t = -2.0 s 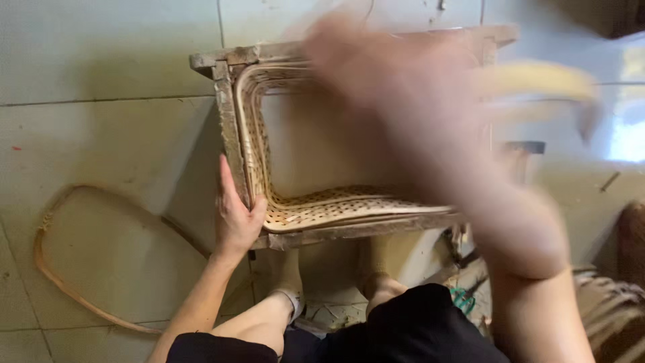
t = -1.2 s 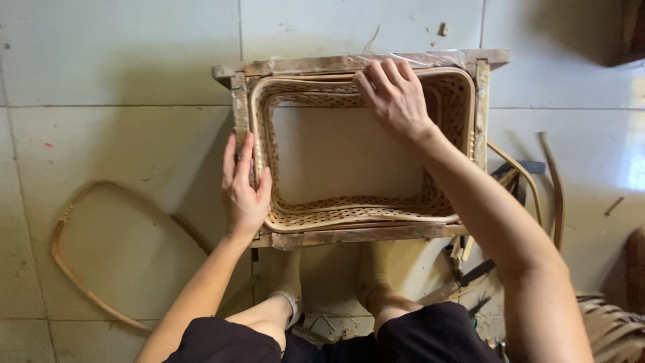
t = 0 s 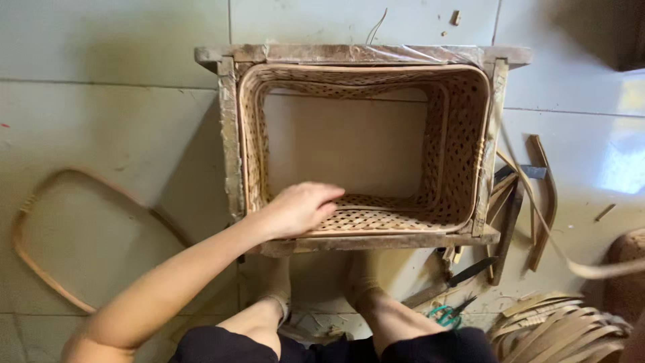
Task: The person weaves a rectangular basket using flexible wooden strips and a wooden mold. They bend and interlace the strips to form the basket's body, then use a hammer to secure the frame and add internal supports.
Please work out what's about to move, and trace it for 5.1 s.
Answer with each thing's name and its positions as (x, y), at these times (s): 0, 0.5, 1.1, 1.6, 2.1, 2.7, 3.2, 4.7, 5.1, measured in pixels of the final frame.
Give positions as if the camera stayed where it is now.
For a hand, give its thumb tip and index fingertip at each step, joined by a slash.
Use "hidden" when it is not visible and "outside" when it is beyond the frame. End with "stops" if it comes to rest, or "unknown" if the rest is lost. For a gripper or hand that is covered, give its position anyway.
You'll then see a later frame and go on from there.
pale bent bamboo hoop strip: (574, 266) (557, 113) stops
tan rectangular bamboo hoop strip: (353, 146) (348, 153) (349, 156) (363, 158) (582, 131) (531, 163) stops
left hand: (335, 205)/(342, 188) (312, 222)/(317, 218) (342, 222)/(324, 218) (365, 218)/(350, 215) (297, 208)/(302, 184) (314, 229)/(320, 213) (303, 224)/(302, 197) (310, 256)/(333, 210) (321, 252)/(336, 211)
right hand: (381, 197)/(377, 177) (395, 210)/(389, 189) (401, 221)/(383, 201) (449, 248)/(446, 220) (567, 205)/(558, 201) (345, 230)/(333, 212) (338, 225)/(326, 211) (374, 257)/(344, 203) (376, 259)/(347, 206)

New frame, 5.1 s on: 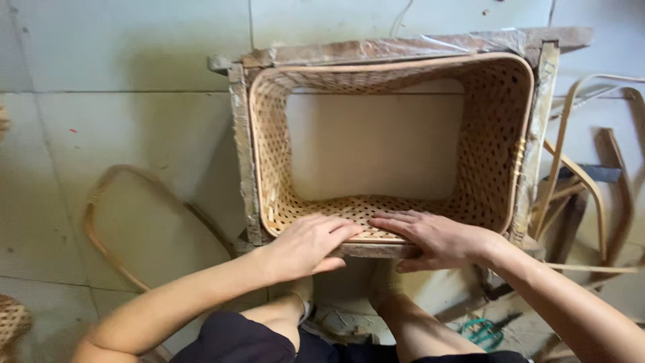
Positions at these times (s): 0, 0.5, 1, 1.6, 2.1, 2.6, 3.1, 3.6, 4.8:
pale bent bamboo hoop strip: (635, 101) (635, 101) (635, 101) (635, 101) (604, 169) outside (487, 126) (433, 145) (397, 128)
tan rectangular bamboo hoop strip: (597, 171) (597, 171) (597, 171) (628, 174) outside stops
left hand: (340, 262)/(357, 220) (270, 146)/(226, 87) (389, 64)/(390, 23) (388, 227)/(414, 207) (378, 255)/(402, 239) (348, 217)/(359, 203) (318, 256)/(320, 224) (304, 235)/(299, 224) (313, 247)/(299, 224)
right hand: (399, 273)/(370, 214) (401, 274)/(372, 214) (408, 260)/(387, 211) (546, 197)/(556, 194) (515, 195)/(523, 193) outside (411, 248)/(378, 226) (378, 253)/(342, 230) (521, 116)/(540, 89)

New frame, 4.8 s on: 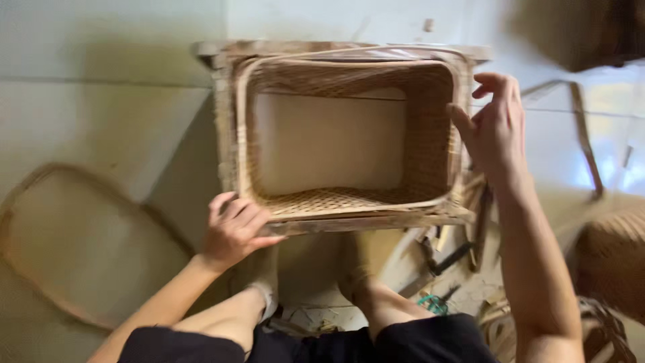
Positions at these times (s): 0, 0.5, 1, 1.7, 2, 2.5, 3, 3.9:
pale bent bamboo hoop strip: (353, 131) (346, 118) (344, 126) (347, 128) (350, 135) (351, 135) (346, 125) (345, 133)
left hand: (283, 238)/(269, 216) (278, 237)/(263, 214) (279, 234)/(263, 212) (279, 232)/(262, 213) (285, 234)/(264, 212) (288, 231)/(266, 208) (238, 99)/(217, 93) (327, 84)/(358, 46)
right hand: (446, 114)/(456, 96) (460, 62)/(462, 68) (455, 109)/(456, 112) (429, 219)/(420, 199) (418, 158)/(401, 137) (340, 73)/(344, 69) (338, 85)/(340, 80) (343, 87)/(344, 65)

